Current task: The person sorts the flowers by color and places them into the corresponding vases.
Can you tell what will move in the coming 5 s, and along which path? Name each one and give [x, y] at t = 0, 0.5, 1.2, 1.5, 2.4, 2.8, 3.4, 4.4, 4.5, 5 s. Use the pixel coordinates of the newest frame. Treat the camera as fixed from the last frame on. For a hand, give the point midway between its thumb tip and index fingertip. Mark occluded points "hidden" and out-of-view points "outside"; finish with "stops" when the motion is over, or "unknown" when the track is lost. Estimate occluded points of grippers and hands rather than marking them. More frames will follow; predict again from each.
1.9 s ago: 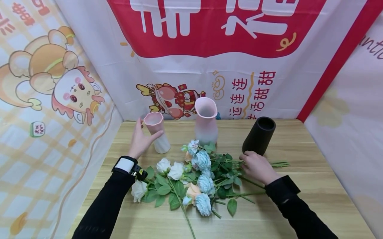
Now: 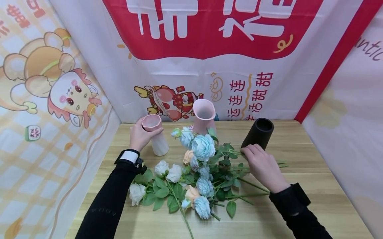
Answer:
light blue peony stem: [209, 147] [216, 129] [222, 118] [231, 112] [287, 93] [279, 83] [267, 81] [234, 72] [228, 71] [190, 64]
right hand: [242, 153] [239, 146] [236, 141] [235, 139] [239, 118] [232, 108] [219, 95] [194, 94] [190, 95] [167, 97]

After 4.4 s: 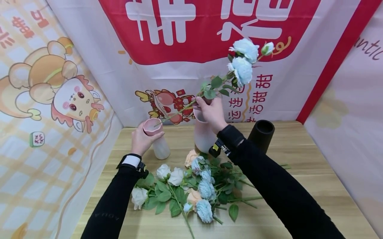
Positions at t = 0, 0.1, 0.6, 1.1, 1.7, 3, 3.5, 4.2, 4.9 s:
light blue peony stem: [232, 75] [227, 73] [189, 67] [159, 85] [146, 95] [160, 91] stops
right hand: [193, 97] [190, 98] [167, 101] [154, 113] [155, 122] [189, 148] [203, 149] [221, 155] [239, 167]

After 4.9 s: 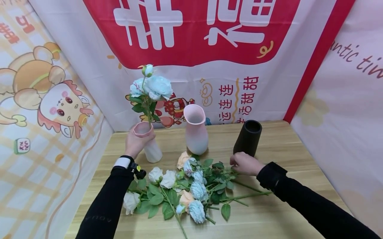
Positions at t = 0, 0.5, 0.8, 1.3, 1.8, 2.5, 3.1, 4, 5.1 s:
light blue peony stem: [203, 176] [203, 176] [202, 175] [202, 175] [203, 173] [204, 170] [200, 163] [200, 141] [209, 121]
right hand: [229, 166] [232, 172] [232, 171] [233, 171] [236, 169] [234, 165] [229, 158] [233, 149] [229, 140]

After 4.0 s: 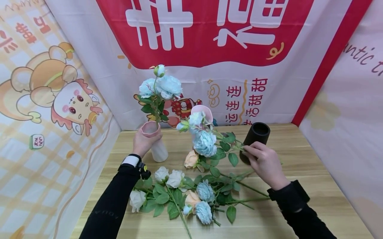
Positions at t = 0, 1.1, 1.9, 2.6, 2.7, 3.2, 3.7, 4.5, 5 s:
light blue peony stem: [209, 142] [220, 122] [248, 91] [266, 79] [263, 77] [244, 72] [233, 70] [178, 89] [155, 94]
right hand: [241, 151] [238, 142] [231, 133] [226, 114] [223, 112] [205, 103] [196, 97] [164, 107] [154, 113]

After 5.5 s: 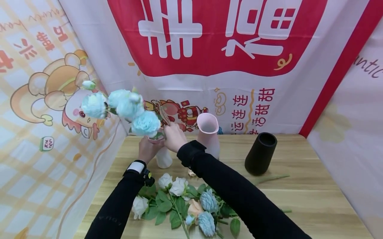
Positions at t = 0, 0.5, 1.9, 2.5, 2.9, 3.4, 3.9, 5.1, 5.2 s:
right hand: [161, 137] [174, 139] [226, 167] [231, 185] [235, 188] [243, 187] [242, 186] [247, 185] [249, 184]

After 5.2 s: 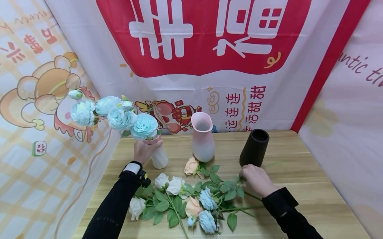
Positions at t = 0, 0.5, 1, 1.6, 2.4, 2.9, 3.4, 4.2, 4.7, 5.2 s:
light blue peony stem: [214, 203] [214, 201] [205, 185] [201, 160] [209, 122] [216, 101] [248, 71] [245, 68] [238, 70] [232, 70]
right hand: [243, 180] [242, 170] [240, 164] [238, 159] [222, 154] [214, 145] [209, 121] [205, 110] [196, 104] [188, 101]

